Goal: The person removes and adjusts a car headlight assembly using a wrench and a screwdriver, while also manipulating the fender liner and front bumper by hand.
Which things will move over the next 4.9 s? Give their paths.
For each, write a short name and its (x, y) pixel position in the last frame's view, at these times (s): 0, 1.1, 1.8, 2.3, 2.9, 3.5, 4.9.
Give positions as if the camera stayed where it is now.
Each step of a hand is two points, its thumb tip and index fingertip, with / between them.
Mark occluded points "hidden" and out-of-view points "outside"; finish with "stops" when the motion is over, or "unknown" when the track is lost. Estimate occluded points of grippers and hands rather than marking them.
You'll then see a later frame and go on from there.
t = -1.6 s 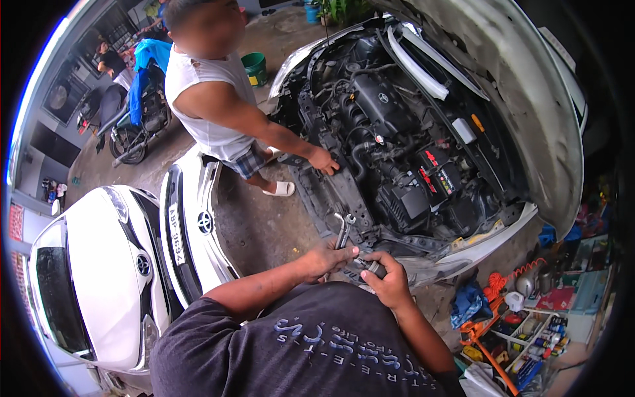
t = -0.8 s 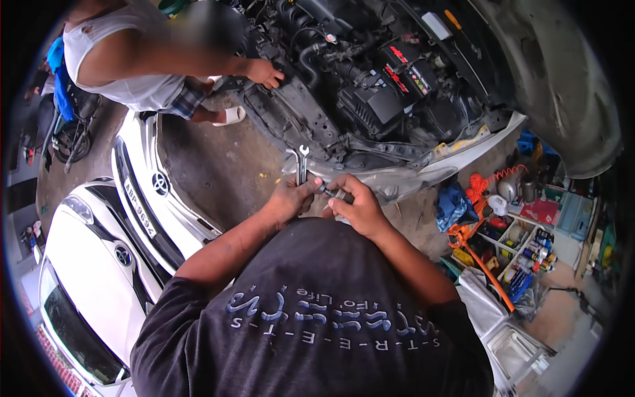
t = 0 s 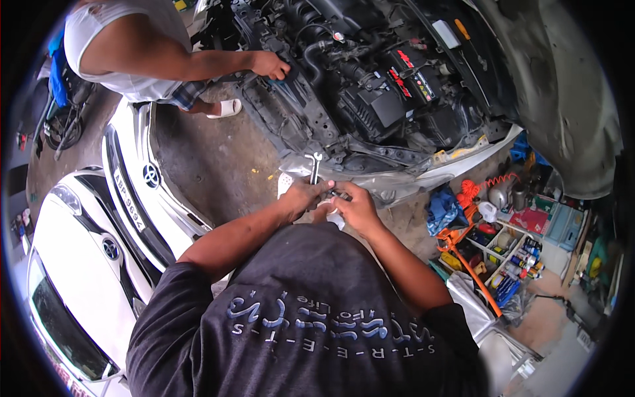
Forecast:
bunch of steel wrenches: (315, 171) (232, 221) (288, 216) (292, 248) (292, 249) (312, 206) (292, 180)
small metal socket tool: (337, 195) hidden (347, 156) (348, 152) (349, 151) (348, 144) (349, 146)
left hand: (332, 181)/(325, 190) (241, 223)/(237, 225) (289, 224)/(286, 213) (299, 251)/(293, 248) (300, 251)/(295, 251) (318, 216)/(300, 203) (307, 176)/(306, 176)
right hand: (334, 199)/(332, 189) (345, 159)/(348, 156) (348, 159)/(352, 148) (344, 154)/(345, 140) (345, 150)/(343, 137) (348, 149)/(347, 136) (348, 147)/(350, 139)

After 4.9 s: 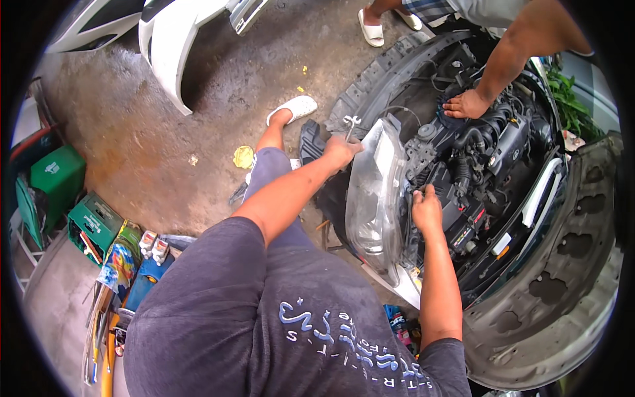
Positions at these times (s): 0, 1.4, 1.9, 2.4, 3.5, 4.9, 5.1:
bunch of steel wrenches: (350, 130) (356, 132) (346, 136) (192, 150) (197, 165) (213, 164) (212, 165)
left hand: (363, 149)/(359, 147) (363, 148)/(357, 146) (346, 151)/(339, 147) (198, 164)/(190, 162) (203, 184)/(196, 181) (218, 183)/(211, 181) (217, 181)/(210, 176)

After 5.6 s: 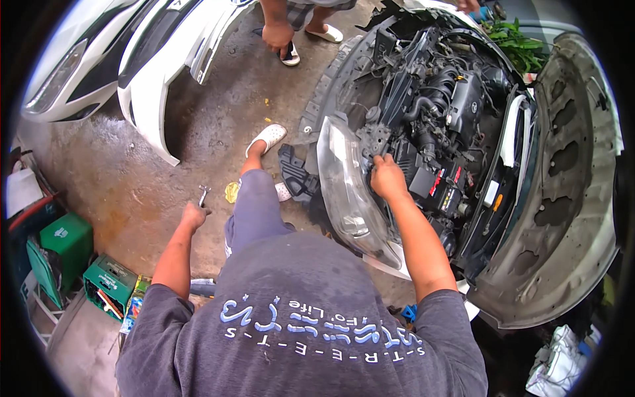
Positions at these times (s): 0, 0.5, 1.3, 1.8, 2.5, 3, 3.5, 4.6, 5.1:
bunch of steel wrenches: (202, 198) (201, 200) (323, 151) (203, 201) (206, 190) (256, 99) (272, 103) (251, 67) (305, 109)
small metal socket tool: (376, 164) (379, 163) (378, 165) (379, 162) (381, 169) hidden hidden hidden (291, 275)
left hand: (211, 212)/(203, 211) (209, 213)/(202, 213) (319, 162)/(322, 142) (202, 208)/(199, 208) (210, 202)/(210, 200) (248, 118)/(246, 114) (254, 109)/(255, 113) (231, 75)/(229, 72) (297, 123)/(291, 123)
right hand: (372, 167)/(380, 160) (379, 165)/(385, 163) (376, 171)/(384, 163) (379, 166)/(382, 161) (379, 177)/(387, 171) outside outside (269, 395)/(312, 362) (287, 274)/(297, 272)

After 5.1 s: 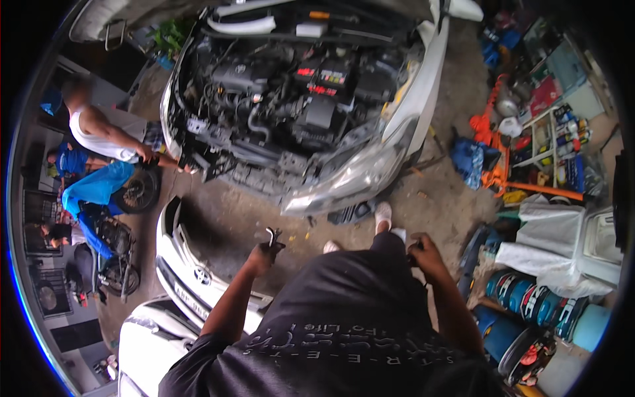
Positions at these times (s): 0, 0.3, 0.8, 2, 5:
bunch of steel wrenches: (271, 241) (319, 196) (302, 250) (319, 240) hidden
small metal socket tool: (413, 244) (410, 186) hidden hidden hidden
left hand: (281, 246)/(284, 248) (327, 204)/(327, 208) (318, 248)/(317, 254) (329, 244)/(327, 249) (387, 258)/(383, 264)
right hand: (410, 249)/(411, 237) (405, 194)/(404, 179) (369, 33)/(364, 25) (402, 135)/(396, 132) unknown

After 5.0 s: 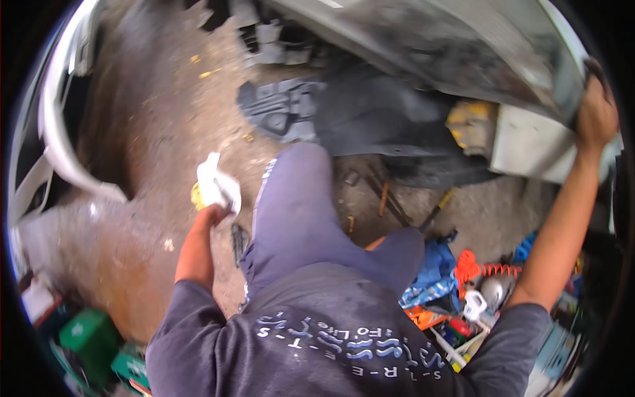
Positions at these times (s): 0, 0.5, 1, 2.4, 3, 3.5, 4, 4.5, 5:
bunch of steel wrenches: hidden hidden hidden (422, 131) (409, 119) (416, 131) (412, 125) (398, 105) (403, 119)
white plastic container: (218, 189) (225, 187) (222, 176) stops
left hand: (233, 214)/(224, 211) (229, 196)/(224, 195) (238, 189)/(233, 191) (448, 90)/(465, 90) (440, 106)/(448, 98) (442, 113)/(453, 108) (445, 108)/(453, 93) (439, 111)/(439, 83) (445, 113)/(444, 100)

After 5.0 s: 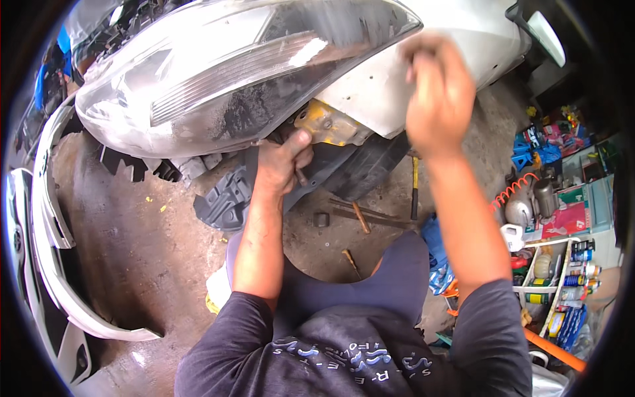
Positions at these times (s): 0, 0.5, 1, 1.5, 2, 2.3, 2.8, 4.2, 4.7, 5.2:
bunch of steel wrenches: (288, 161) (273, 263) (308, 254) (333, 240) (333, 253) (333, 253) (333, 253) (333, 253) hidden hidden
yellow and black screwdriver: (351, 261) (351, 261) (360, 258) (360, 249) (364, 261) (343, 221) (318, 175) (288, 133) (274, 138) (267, 137)
left hand: (306, 132)/(307, 118) (282, 256)/(278, 259) (308, 264)/(304, 253) (341, 264)/(337, 238) (343, 254)/(353, 266) (333, 255)/(322, 240) (328, 216)/(297, 191) unknown
right hand: (425, 56)/(402, 48) (424, 234)/(419, 228) (363, 273)/(365, 267) (367, 256)/(368, 252) (358, 233)/(358, 230) (357, 192)/(348, 180) (306, 169)/(302, 183) (268, 147)/(269, 153) (266, 134)/(271, 120) (258, 140)/(266, 119)

